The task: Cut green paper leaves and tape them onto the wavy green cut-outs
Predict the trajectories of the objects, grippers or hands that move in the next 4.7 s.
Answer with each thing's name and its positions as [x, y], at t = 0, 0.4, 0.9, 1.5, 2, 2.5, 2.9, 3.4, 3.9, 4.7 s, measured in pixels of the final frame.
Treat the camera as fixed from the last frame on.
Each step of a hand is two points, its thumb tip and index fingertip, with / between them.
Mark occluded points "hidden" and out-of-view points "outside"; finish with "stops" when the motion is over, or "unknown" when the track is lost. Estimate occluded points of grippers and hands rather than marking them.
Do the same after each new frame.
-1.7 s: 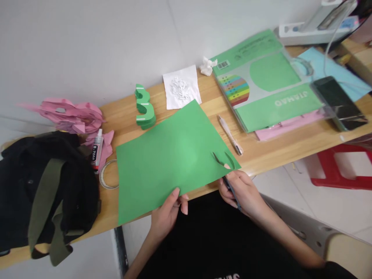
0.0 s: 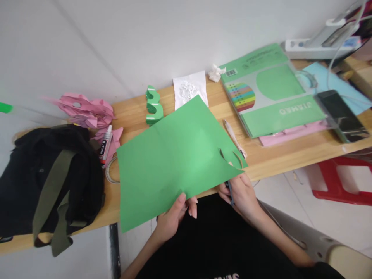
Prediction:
large green paper sheet: [177, 161] [180, 162] [182, 163] [182, 163] [177, 167] [135, 146] [163, 140] [162, 141] [169, 137] [166, 138]
blue-handled thread snips: [230, 185] [228, 185] [225, 188] [238, 198] [250, 206] [252, 145] [228, 148] [237, 178] [228, 181] [225, 176]
left hand: [185, 191]/[197, 202] [188, 193]/[197, 204] [190, 194]/[201, 204] [192, 195]/[202, 205] [179, 195]/[183, 211] [160, 191]/[158, 199] [197, 172]/[195, 156] [201, 165]/[198, 160] [204, 167]/[199, 159] [206, 173]/[203, 163]
right hand: [225, 165]/[228, 192] [222, 166]/[225, 190] [219, 165]/[225, 181] [217, 163]/[218, 177] [243, 197]/[251, 210] [232, 154]/[237, 155] [211, 152]/[216, 154] [226, 169]/[224, 188] [222, 165]/[218, 193] [221, 157]/[223, 187]

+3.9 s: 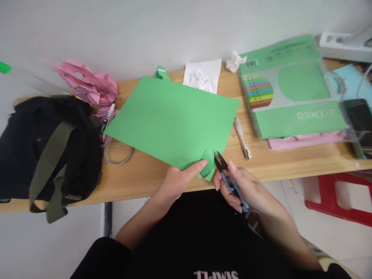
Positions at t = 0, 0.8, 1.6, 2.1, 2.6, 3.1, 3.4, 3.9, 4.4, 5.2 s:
large green paper sheet: [173, 124] [170, 126] [170, 127] [176, 129] [180, 130] [179, 130] [182, 131] [185, 134] [189, 138] [198, 162]
blue-handled thread snips: [229, 179] [227, 173] [226, 174] [226, 174] [228, 177] [227, 179] [227, 180] [257, 190] [246, 177] [215, 103]
small green paper leaf: hidden hidden hidden hidden hidden hidden hidden [210, 179] [221, 178] [198, 121]
wavy green paper cut-out: [162, 74] [162, 74] [162, 74] [162, 74] [162, 74] [162, 74] [162, 74] [162, 74] [162, 74] [161, 87]
left hand: [206, 161]/[201, 152] [207, 167]/[205, 156] [208, 169]/[207, 155] [206, 172]/[205, 159] [205, 179]/[203, 160] [204, 180]/[204, 162] [205, 183]/[201, 166] [209, 177]/[208, 163] [222, 182]/[217, 166] [154, 83]/[153, 96]
right hand: [227, 162]/[216, 190] [226, 154]/[222, 185] [224, 156]/[226, 188] [224, 159]/[232, 193] [224, 165]/[236, 197] [223, 169]/[237, 198] [223, 172]/[242, 201] [256, 187]/[256, 209] [222, 183]/[230, 188] [202, 119]/[207, 121]

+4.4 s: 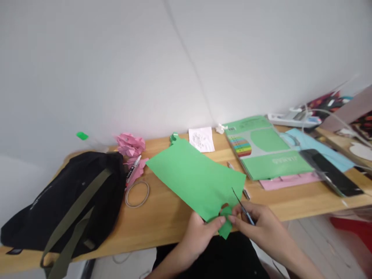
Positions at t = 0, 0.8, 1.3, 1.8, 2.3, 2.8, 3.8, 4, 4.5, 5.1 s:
large green paper sheet: [196, 180] [205, 199] stops
blue-handled thread snips: [244, 209] [212, 155] [204, 172] [206, 171] [209, 169] [225, 110] [222, 107] [222, 108] [229, 136] [233, 152]
small green paper leaf: [226, 212] [203, 166] [200, 187] [200, 185] [201, 183] [199, 122] [197, 124] [196, 124] [169, 132] [166, 145]
wavy green paper cut-out: [174, 139] [175, 144] [175, 145] [176, 146] [174, 144] [183, 155] [194, 165] [195, 165] [168, 154] [161, 159]
left hand: [227, 216]/[222, 203] [173, 143]/[170, 150] [178, 141]/[174, 140] [181, 140]/[178, 140] [179, 137]/[176, 137] [199, 146]/[191, 139] [203, 155]/[196, 140] [203, 154]/[195, 140] [175, 143]/[170, 139] [164, 148]/[166, 151]
right hand: [227, 216]/[236, 223] [205, 165]/[209, 167] [200, 183]/[203, 183] [201, 182]/[204, 182] [203, 180]/[206, 178] [203, 116]/[211, 120] [199, 121]/[207, 123] [197, 120]/[206, 122] [214, 140]/[220, 143] [220, 155]/[225, 159]

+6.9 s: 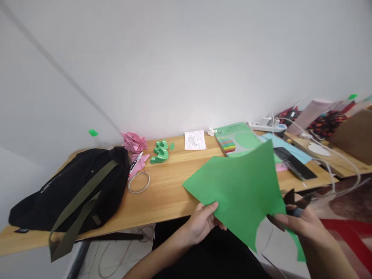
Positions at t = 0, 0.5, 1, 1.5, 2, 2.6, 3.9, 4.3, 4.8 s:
large green paper sheet: [244, 194] [164, 164] [161, 165] [161, 171] [164, 175] [176, 189] stops
blue-handled thread snips: [295, 208] [219, 155] [212, 149] [213, 156] [214, 161] [193, 169] [176, 146] [175, 144] [175, 142]
white tissue with paper scraps: [195, 140] [195, 140] [195, 140] [195, 140] [195, 140] [195, 140] [188, 142] [184, 142] [181, 141]
left hand: [217, 202]/[221, 206] [187, 181]/[191, 192] [186, 156]/[187, 165] [190, 164]/[190, 168] [188, 177]/[203, 190] [196, 160]/[198, 166] [181, 148]/[179, 148] [179, 148]/[178, 146] [178, 147]/[177, 145]
right hand: [270, 209]/[277, 210] [207, 158]/[214, 163] [212, 141]/[205, 152] [212, 150]/[207, 163] [214, 152]/[206, 165] [199, 163]/[198, 169] [197, 139]/[195, 137] [188, 138]/[186, 136] [181, 140]/[180, 137]

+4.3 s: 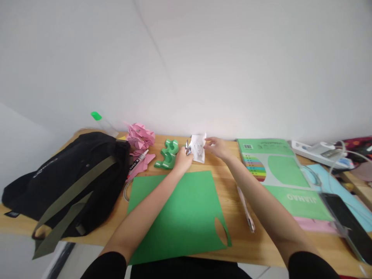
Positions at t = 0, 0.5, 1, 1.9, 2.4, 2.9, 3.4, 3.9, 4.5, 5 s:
blue-handled thread snips: [188, 149] [188, 147] [187, 149] [183, 155] [186, 155] [185, 155] [190, 149] [213, 156] [210, 163] [207, 154]
white tissue with paper scraps: [198, 147] [195, 145] [195, 146] [194, 146] [194, 146] [193, 146] [208, 153] [219, 156] stops
left hand: [191, 155]/[191, 152] [191, 154]/[190, 151] [192, 150]/[190, 150] [191, 155]/[184, 151] [195, 155]/[187, 152] [194, 157]/[188, 153] [197, 157]/[195, 149] [209, 162]/[221, 155] [204, 167]/[219, 165] [206, 162]/[216, 154]
right hand: [205, 146]/[203, 141] [196, 145]/[195, 140] [192, 145]/[193, 142] [187, 145]/[191, 142] [188, 147]/[191, 144] [186, 145]/[189, 142] [206, 151]/[210, 155] [219, 157]/[219, 158] [219, 159]/[220, 161] [221, 156]/[222, 157]

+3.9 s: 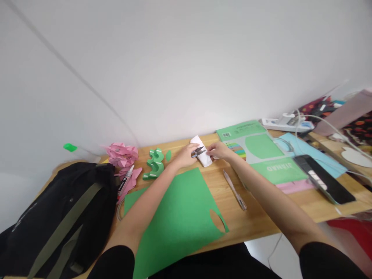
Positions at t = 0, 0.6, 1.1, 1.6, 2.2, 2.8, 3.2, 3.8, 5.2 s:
blue-handled thread snips: [196, 153] [195, 160] [190, 153] [179, 152] [179, 152] [179, 154] [174, 156] [175, 173] [176, 173]
white tissue with paper scraps: [201, 151] [202, 153] [202, 152] [194, 156] [194, 157] [195, 160] stops
left hand: [194, 159]/[203, 149] [192, 166]/[204, 159] [191, 160]/[198, 150] [186, 147]/[187, 148] [183, 159]/[186, 152] [182, 162]/[184, 155] [174, 165]/[170, 152] [178, 162]/[183, 156] [179, 165]/[181, 158]
right hand: [203, 152]/[204, 153] [204, 154]/[205, 155] [204, 151]/[206, 151] [199, 150]/[201, 151] [193, 144]/[193, 143] [198, 147]/[193, 146] [206, 143]/[204, 144] [193, 145]/[193, 143] [194, 147]/[195, 147]

